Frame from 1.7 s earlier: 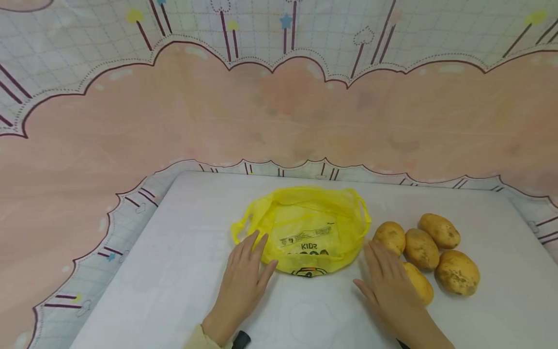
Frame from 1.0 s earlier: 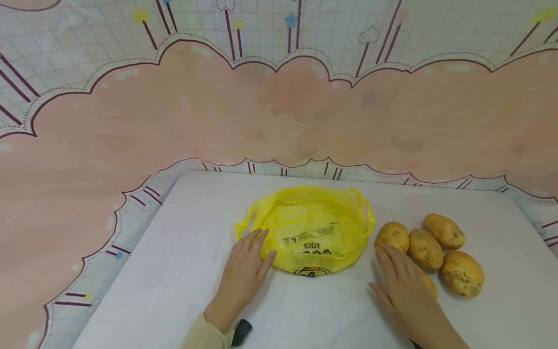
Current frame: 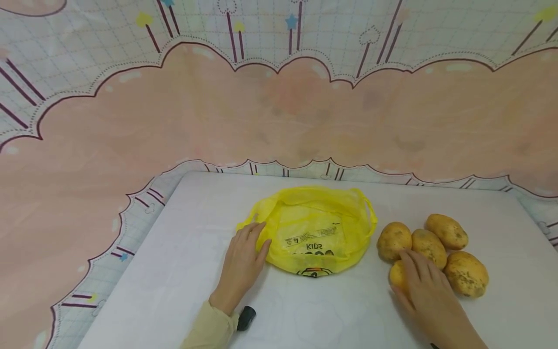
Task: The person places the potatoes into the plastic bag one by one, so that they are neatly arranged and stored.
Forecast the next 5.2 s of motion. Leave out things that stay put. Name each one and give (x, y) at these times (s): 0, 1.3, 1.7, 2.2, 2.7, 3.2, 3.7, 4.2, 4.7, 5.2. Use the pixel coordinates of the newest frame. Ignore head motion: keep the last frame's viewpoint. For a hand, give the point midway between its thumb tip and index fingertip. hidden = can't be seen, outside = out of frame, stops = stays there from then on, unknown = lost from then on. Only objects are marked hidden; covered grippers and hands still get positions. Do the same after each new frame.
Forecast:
smooth light yellow potato: (406, 279) (406, 279) (406, 279) (404, 271) (402, 272) (396, 277) (387, 271) (376, 262) (364, 252) (355, 246)
left hand: (262, 232) (256, 223) stops
right hand: (388, 269) (392, 274) (393, 275) (391, 275) (390, 277) (384, 277) (373, 269) (364, 264) (352, 255) (345, 248)

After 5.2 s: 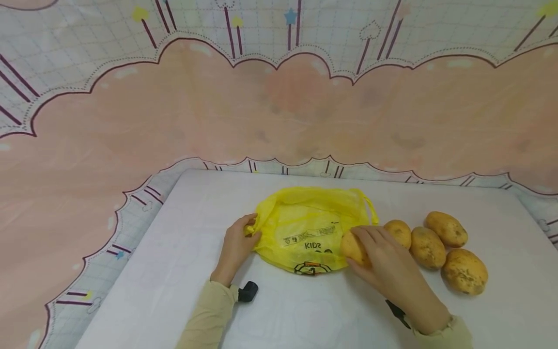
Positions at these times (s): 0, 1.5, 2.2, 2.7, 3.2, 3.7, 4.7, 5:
smooth light yellow potato: (357, 247) (324, 232) (309, 225) (303, 222) (297, 218) (293, 215) (288, 210) (288, 210)
right hand: (344, 246) (310, 234) (296, 229) (289, 224) (284, 219) (280, 216) (275, 211) (274, 210)

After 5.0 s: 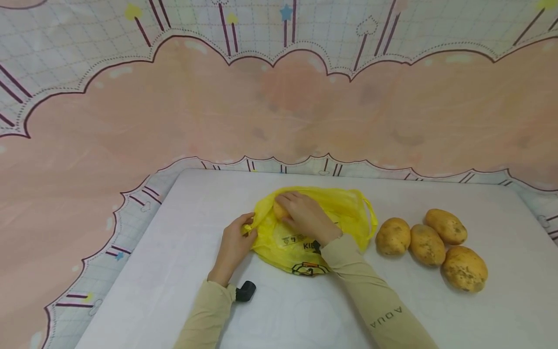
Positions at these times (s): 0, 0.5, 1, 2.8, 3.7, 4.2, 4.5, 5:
right hand: (272, 209) (271, 206) (271, 206) (297, 215) (313, 221) (326, 226) (335, 230) (348, 235)

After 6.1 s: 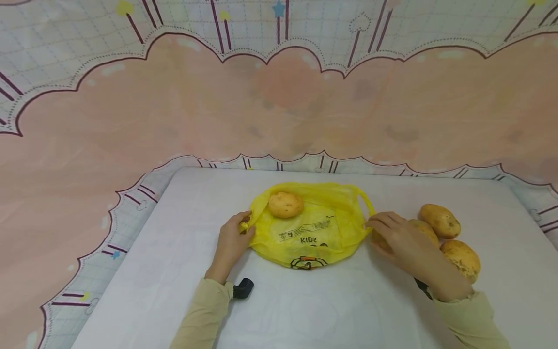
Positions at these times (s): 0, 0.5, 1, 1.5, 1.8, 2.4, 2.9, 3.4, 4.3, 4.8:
round brownish speckled potato: (385, 236) (384, 234) (384, 234) (383, 232) (383, 229) (384, 223) (384, 218) (381, 213) (374, 205) (363, 202)
right hand: (363, 235) (366, 235) (368, 236) (369, 236) (370, 234) (371, 228) (373, 224) (374, 217) (369, 205) (359, 205)

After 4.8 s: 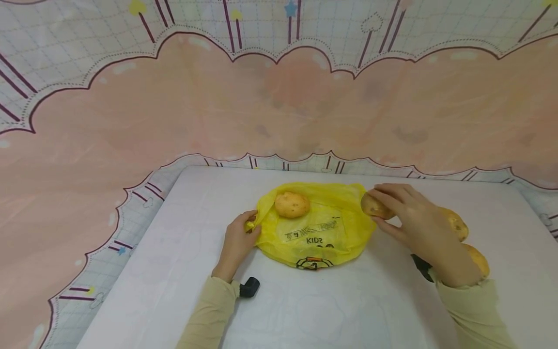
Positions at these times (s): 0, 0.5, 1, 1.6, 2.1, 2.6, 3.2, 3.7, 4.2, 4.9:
round brownish speckled potato: (377, 204) (366, 202) (358, 199) (344, 204) (337, 206) (334, 208) (330, 210) (328, 209) (327, 207) (325, 203)
right hand: (367, 206) (354, 205) (346, 201) (331, 206) (324, 208) (320, 210) (317, 211) (314, 209) (313, 206) (313, 202)

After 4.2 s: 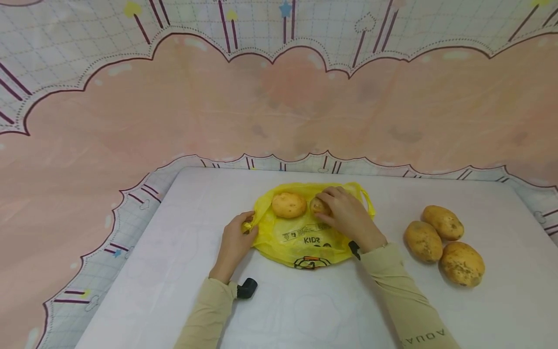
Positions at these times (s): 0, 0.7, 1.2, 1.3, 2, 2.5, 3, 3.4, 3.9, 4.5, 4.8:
right hand: (310, 206) (310, 201) (309, 200) (309, 199) (307, 201) (304, 202) (304, 203) (306, 202) (311, 202) (320, 205) (325, 207)

